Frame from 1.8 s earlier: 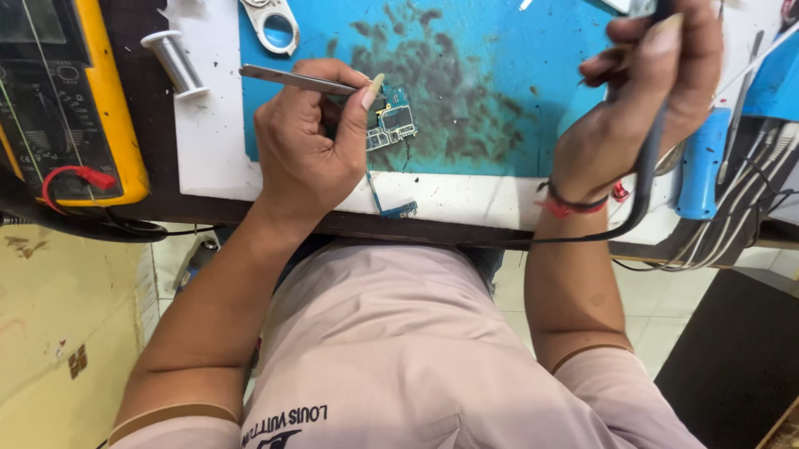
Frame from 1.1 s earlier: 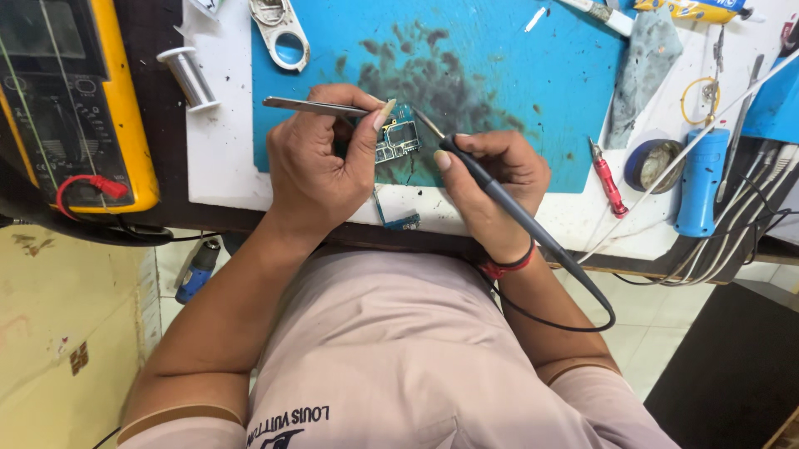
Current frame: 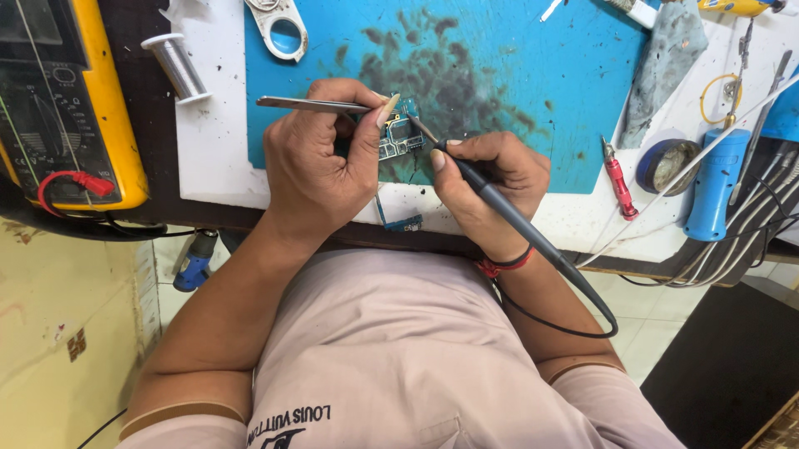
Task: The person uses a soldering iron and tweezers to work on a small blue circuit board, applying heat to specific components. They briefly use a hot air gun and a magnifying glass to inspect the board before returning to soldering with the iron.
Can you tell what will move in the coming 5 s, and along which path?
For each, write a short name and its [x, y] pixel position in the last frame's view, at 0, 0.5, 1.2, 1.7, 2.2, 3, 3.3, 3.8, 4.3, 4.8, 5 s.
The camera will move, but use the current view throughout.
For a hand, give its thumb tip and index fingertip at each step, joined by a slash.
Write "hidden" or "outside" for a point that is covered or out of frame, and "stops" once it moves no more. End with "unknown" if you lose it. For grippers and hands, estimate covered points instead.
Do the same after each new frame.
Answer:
dark grey soldering iron: [501, 203] [498, 203] [495, 202] [495, 201] [496, 199] [495, 198] [494, 197] [493, 198] [502, 194] [525, 182] [552, 204]
metal tweezers: [326, 106] [326, 105] [323, 104] [324, 105] [325, 105] [324, 105] [325, 105] [325, 105] [324, 101] [309, 88] [298, 97]
left hand: [384, 104]/[374, 103] [384, 105]/[373, 105] [384, 105]/[374, 105] [383, 105]/[375, 105] [383, 105]/[373, 105] [384, 105]/[373, 105] [385, 105]/[375, 102] [384, 105]/[373, 105] [383, 102]/[372, 102] [375, 92]/[366, 88] [364, 102]/[353, 94]
right hand: [439, 153]/[457, 153] [438, 153]/[454, 153] [437, 155]/[452, 151] [435, 155]/[450, 151] [437, 151]/[454, 149] [435, 152]/[450, 148] [434, 150]/[449, 148] [435, 153]/[448, 148] [446, 143]/[463, 136] [472, 132]/[491, 131] [479, 163]/[502, 157]

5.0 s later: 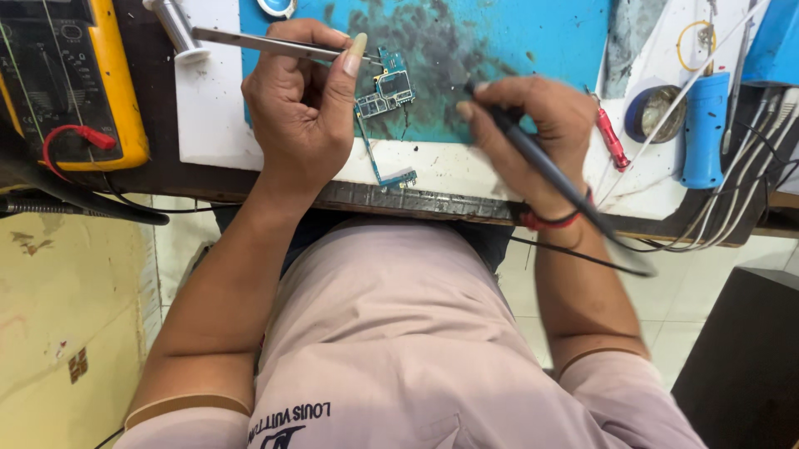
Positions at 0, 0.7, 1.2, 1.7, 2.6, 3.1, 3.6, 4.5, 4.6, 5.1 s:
dark grey soldering iron: [537, 156] [501, 59] stops
metal tweezers: [290, 47] [393, 192] [458, 194] [435, 203] [468, 140] [466, 113] [474, 101] [471, 97] stops
black and yellow hot air gun: hidden hidden hidden hidden [197, 131] [242, 10] outside outside outside outside
left hand: [351, 51]/[340, 44] [424, 188]/[411, 146] outside/[49, 137] outside/[9, 100] [220, 28]/[214, 51] outside/[237, 1] outside outside outside outside
right hand: [461, 107]/[481, 96] [413, 175]/[412, 128] [418, 166]/[423, 150] [395, 188]/[398, 167] [440, 127]/[452, 88] [438, 91]/[453, 60] [436, 81]/[447, 66] stops

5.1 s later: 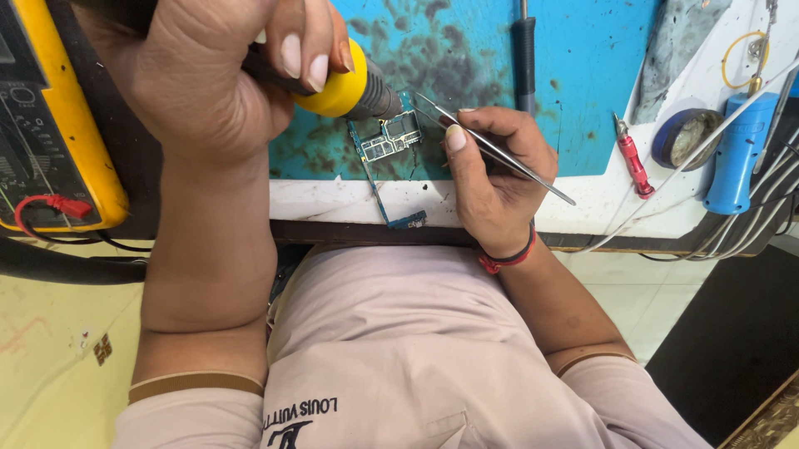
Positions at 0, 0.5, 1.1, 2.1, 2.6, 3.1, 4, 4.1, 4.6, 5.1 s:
black and yellow hot air gun: [290, 67] [276, 56] [280, 53] [281, 58] [281, 57] [281, 56] [277, 50] [278, 50] [288, 62] [298, 63]
left hand: outside/[235, 6] outside/[240, 24] outside/[239, 24] outside/[241, 20] outside/[242, 20] outside/[242, 20] outside/[241, 18] outside/[243, 20] outside/[251, 29] outside/[274, 36]

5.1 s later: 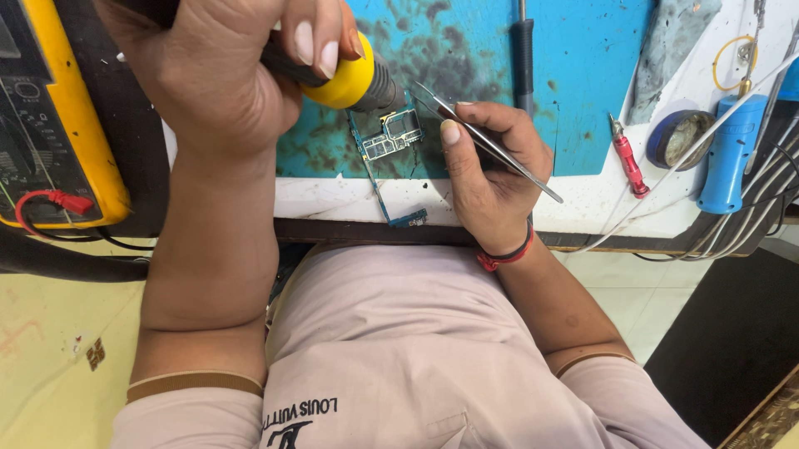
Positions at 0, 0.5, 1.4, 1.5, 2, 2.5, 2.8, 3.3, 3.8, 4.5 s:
black and yellow hot air gun: [297, 59] [284, 49] [304, 64] [299, 59] [276, 52] [286, 60] [276, 53] stops
left hand: outside/[273, 31] outside/[254, 16] outside/[286, 47] outside/[280, 38] outside/[237, 11] outside/[251, 32] outside/[238, 14] stops

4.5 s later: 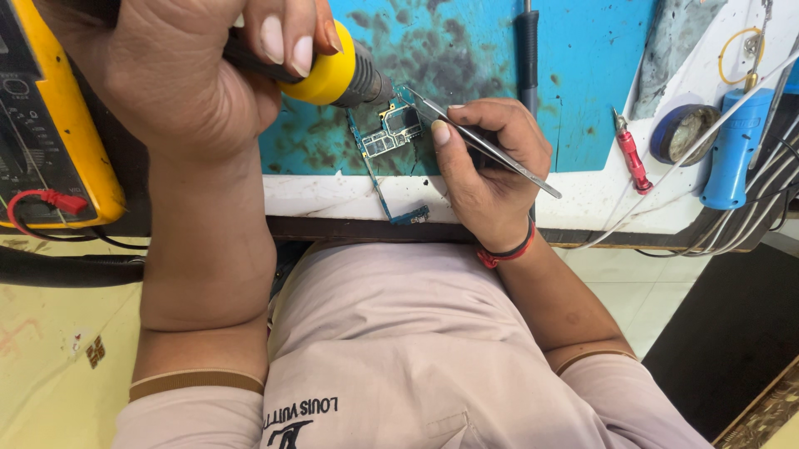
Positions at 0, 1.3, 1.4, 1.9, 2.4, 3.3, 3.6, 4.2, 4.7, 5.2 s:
black and yellow hot air gun: [275, 51] [274, 49] [274, 49] [271, 52] [266, 52] [246, 41] [234, 35] [145, 118] hidden hidden
left hand: outside/[231, 12] outside/[229, 12] outside/[230, 14] outside/[237, 21] outside/[231, 42] outside/[208, 29] outside/[181, 37] [13, 123]/[86, 132] outside/[8, 197] outside/[34, 199]
right hand: [442, 124]/[459, 115] [441, 123]/[458, 117] [441, 124]/[458, 116] [444, 123]/[461, 117] [445, 123]/[462, 117] [443, 124]/[463, 115] [447, 124]/[464, 114] [454, 128]/[470, 115] [450, 137]/[463, 127] [449, 142]/[464, 131]

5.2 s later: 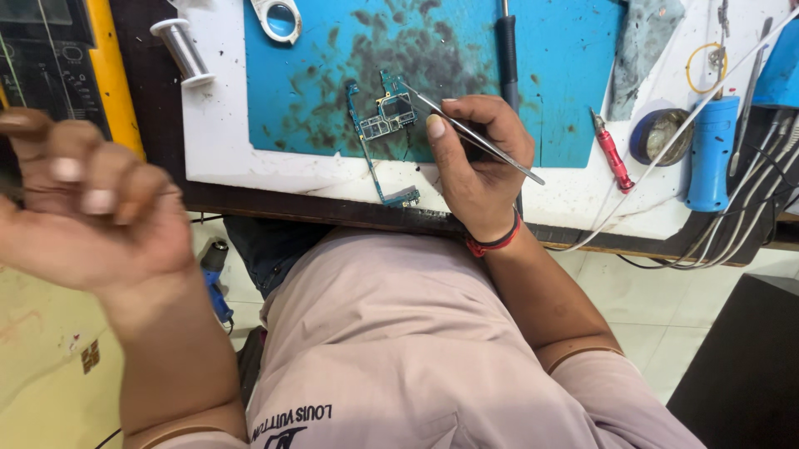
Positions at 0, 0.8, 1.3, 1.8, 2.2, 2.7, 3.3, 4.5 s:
metal tweezers: [472, 132] [481, 131] [492, 119] [459, 113] [458, 114] stops
white magnifying loupe: [276, 11] [274, 3] [305, 1] [389, 88] [388, 91] [385, 93] stops
left hand: outside/[39, 137] [219, 55]/[219, 10] [269, 53]/[246, 3] [387, 110]/[377, 70] [390, 115]/[377, 73] [392, 114]/[377, 72] [389, 111]/[372, 75] [388, 111]/[373, 79]
right hand: [437, 121]/[451, 109] [450, 120]/[462, 103] [467, 113]/[472, 88] [434, 115]/[442, 79] [431, 118]/[440, 79] [426, 122]/[439, 83] [422, 126]/[436, 82] [420, 129]/[434, 83]

